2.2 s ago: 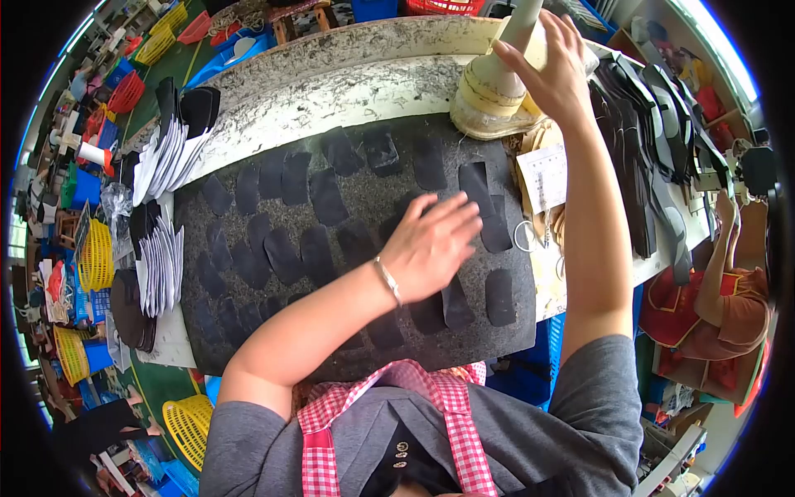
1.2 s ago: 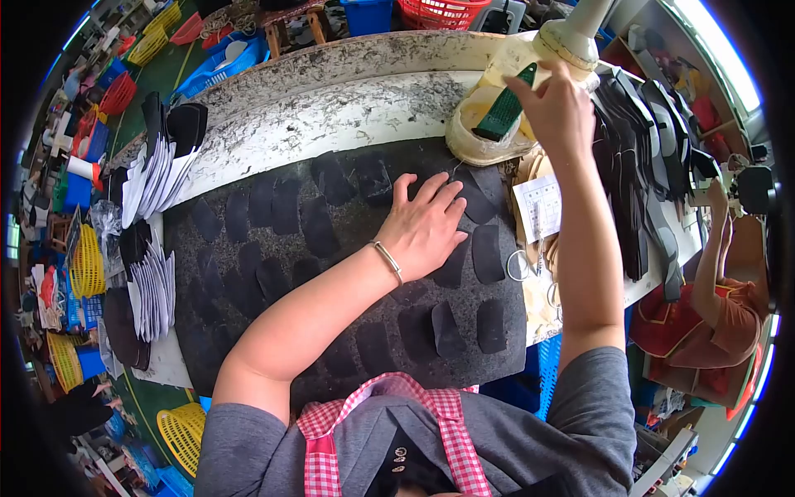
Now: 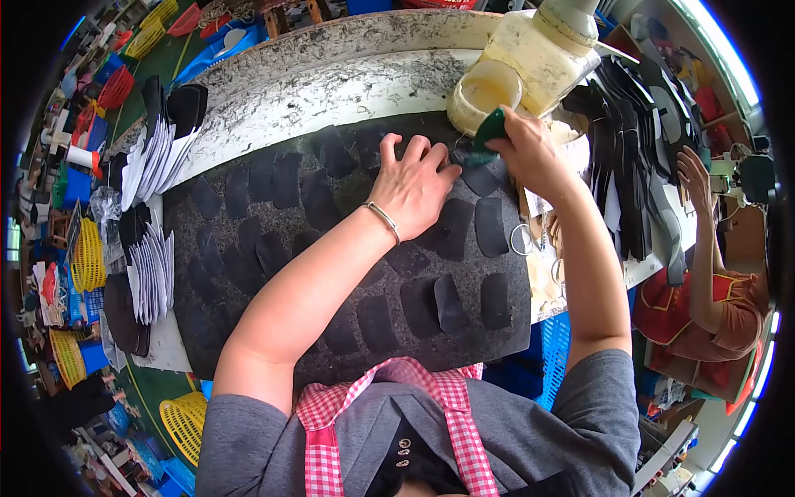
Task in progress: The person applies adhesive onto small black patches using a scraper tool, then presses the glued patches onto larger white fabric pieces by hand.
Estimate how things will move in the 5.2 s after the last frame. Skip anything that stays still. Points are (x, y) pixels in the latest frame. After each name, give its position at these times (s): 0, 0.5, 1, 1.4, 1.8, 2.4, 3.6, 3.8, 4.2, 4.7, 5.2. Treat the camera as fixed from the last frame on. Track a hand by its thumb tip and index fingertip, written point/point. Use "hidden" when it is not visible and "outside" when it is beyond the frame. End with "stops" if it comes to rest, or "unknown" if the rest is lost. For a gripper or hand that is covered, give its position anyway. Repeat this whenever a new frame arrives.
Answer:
green glue scraper: (487, 137) (515, 199) (489, 196) (546, 119) (500, 82) (533, 279) (577, 317) (560, 315) (568, 299) (478, 272) (559, 143)
small black patch: (496, 302) (496, 302) (496, 302) (496, 302) (496, 302) (496, 303) (481, 311) stops
left hand: (440, 186)/(452, 170) (446, 200)/(468, 199) (414, 206)/(436, 214) (411, 209)/(435, 214) (394, 212)/(412, 212) (467, 285)/(476, 284) (442, 292)/(444, 294) (439, 306)/(442, 307) (442, 295)/(450, 293) (422, 279)/(432, 279) (428, 276)/(434, 279)
right hand: (492, 142)/(503, 126) (519, 204)/(527, 203) (493, 201)/(506, 198) (547, 122)/(554, 124) (496, 81)/(506, 85) (532, 283)/(540, 284) (577, 319)/(580, 315) (558, 319)/(562, 314) (566, 302)/(569, 293) (483, 280)/(491, 277) (552, 153)/(559, 148)

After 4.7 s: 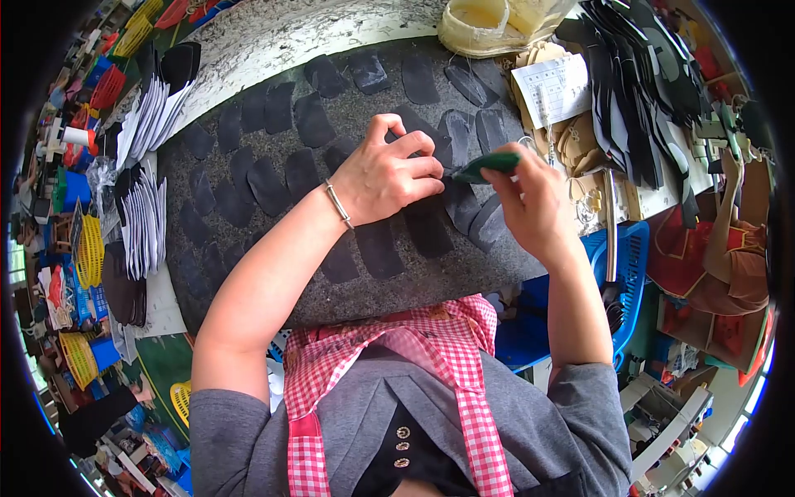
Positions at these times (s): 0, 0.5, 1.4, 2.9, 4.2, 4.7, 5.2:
green glue scraper: (484, 168) (548, 34) (464, 169) (462, 92) (295, 202) (245, 235) (242, 250)
left hand: (424, 188)/(435, 188) (430, 182)/(437, 184) (394, 214)/(392, 210) (309, 231)/(303, 229) (270, 241)/(267, 238) (238, 244)/(236, 242) (233, 251)/(230, 249)
right hand: (491, 176)/(499, 172) (543, 40)/(550, 40) (464, 165)/(467, 165) (452, 94)/(462, 98) (290, 206)/(304, 205) (241, 241)/(253, 237) (237, 256)/(245, 250)

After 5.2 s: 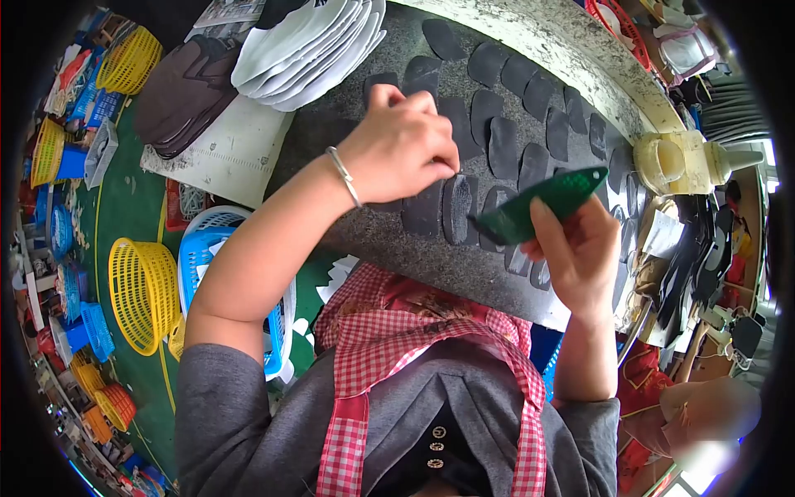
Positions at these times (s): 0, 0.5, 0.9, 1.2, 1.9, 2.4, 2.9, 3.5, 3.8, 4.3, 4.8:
green glue scraper: (538, 206) (482, 204) (412, 142) (432, 122) (635, 149) (671, 166) (653, 166) (664, 152) (626, 126) (621, 100) (619, 122)
left hand: (441, 174)/(440, 170) (407, 164)/(406, 159) (366, 148)/(369, 145) (334, 132)/(336, 122) (324, 139)/(325, 130) (544, 95)/(549, 90) (612, 154)/(614, 150) (599, 117)/(600, 113) (587, 119)/(587, 116) (565, 91)/(567, 87) (561, 98)/(560, 94)
right hand: (532, 207)/(531, 206) (478, 206)/(485, 211) (408, 147)/(427, 153) (422, 127)/(431, 130) (632, 146)/(629, 145) (671, 167)/(672, 174) (654, 164)/(651, 172) (666, 150)/(662, 157) (626, 126)/(634, 141) (621, 99)/(623, 110) (620, 122)/(622, 135)

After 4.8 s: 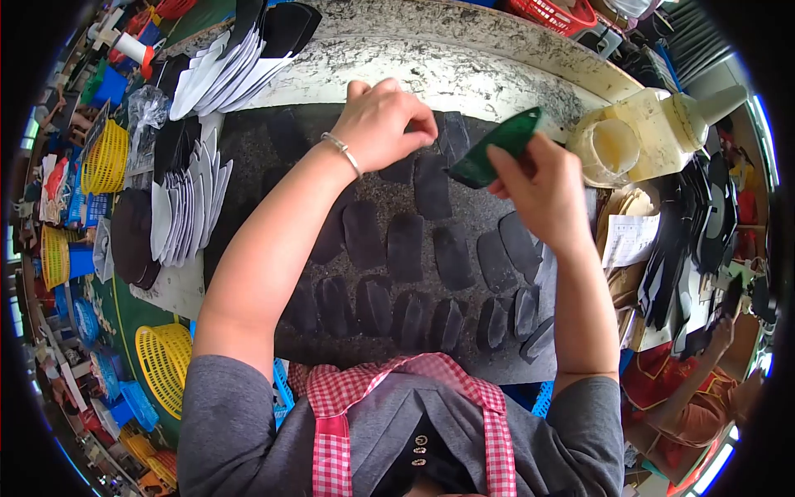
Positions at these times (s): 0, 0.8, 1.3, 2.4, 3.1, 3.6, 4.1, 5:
green glue scraper: (494, 149) (508, 238) (533, 238) (626, 154) (455, 116) (440, 89) (398, 110) (431, 183)
left hand: (425, 142)/(423, 136) (441, 256)/(440, 252) (471, 253)/(471, 251) (472, 188)/(474, 185) (377, 131)/(379, 126) (367, 111)/(367, 109) (351, 114)/(351, 110) (357, 229)/(359, 222)
right hand: (491, 151)/(506, 162) (507, 246)/(516, 243) (533, 245)/(540, 242) (629, 156)/(635, 159) (450, 110)/(457, 121) (433, 85)/(447, 97) (388, 109)/(406, 117) (427, 183)/(440, 189)

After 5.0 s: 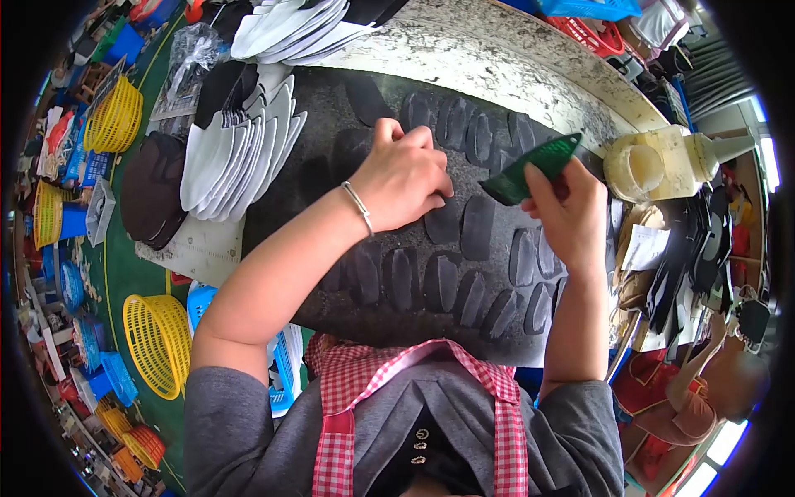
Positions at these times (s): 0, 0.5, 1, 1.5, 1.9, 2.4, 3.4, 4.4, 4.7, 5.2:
green glue scraper: (530, 170) (552, 214) (541, 252) (493, 199) (676, 188) (652, 177) (436, 75) (369, 123) (420, 141) (398, 163)
small black patch: (366, 99) (366, 99) (366, 99) (366, 99) (366, 99) (368, 101) (370, 104) (367, 125) (366, 131) (366, 131)
left hand: (438, 203)/(441, 197) (472, 218)/(478, 210) (480, 212)/(482, 210) (450, 201)/(449, 195) (450, 198)/(453, 197) (398, 147)/(398, 143) (347, 97)/(350, 95) (328, 136)/(329, 136) (327, 127)/(333, 129) (344, 150)/(346, 148)
right hand: (530, 169)/(535, 177) (553, 217)/(556, 223) (543, 262)/(554, 265) (499, 207)/(511, 207) (675, 189)/(673, 192) (657, 174)/(652, 178) (429, 72)/(439, 79) (364, 132)/(387, 131) (409, 148)/(433, 157) (399, 168)/(417, 166)

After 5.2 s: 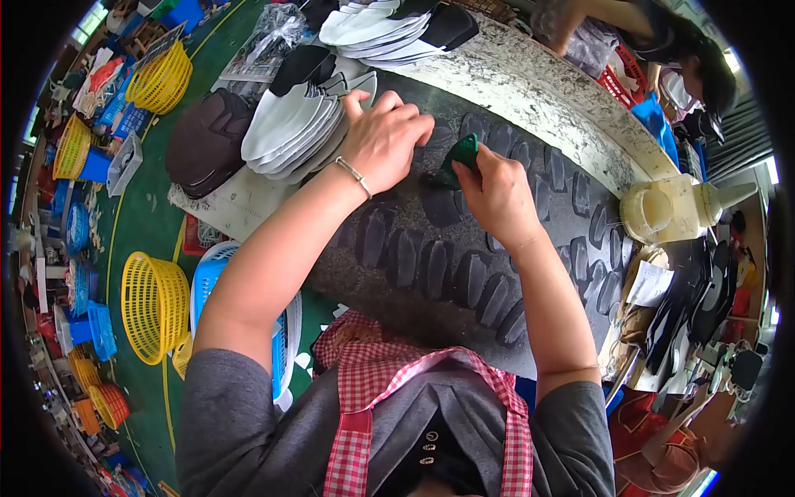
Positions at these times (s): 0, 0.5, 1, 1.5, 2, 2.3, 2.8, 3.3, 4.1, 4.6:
cream plastic funnel lid: (715, 201) (715, 201) (715, 201) (715, 201) (715, 201) (714, 203) (661, 203) (658, 210) stops
green glue scraper: (456, 163) (515, 183) (390, 130) (653, 205) (656, 206) (657, 208) hidden hidden hidden hidden
left hand: (408, 144)/(413, 141) (413, 177)/(415, 175) (357, 171)/(355, 171) (365, 169)/(365, 167) (374, 179)/(373, 165) (379, 191)/(377, 180) (393, 199)/(396, 190) (288, 225)/(282, 215) (404, 332)/(431, 269) (509, 240)/(531, 175)
right hand: (458, 166)/(472, 167) (514, 187)/(521, 189) (389, 135)/(403, 133) (662, 207)/(657, 203) (658, 205)/(661, 214) (719, 194)/(729, 211) (670, 183)/(680, 196) (537, 240)/(539, 222) (449, 348)/(462, 307) (552, 230)/(553, 203)

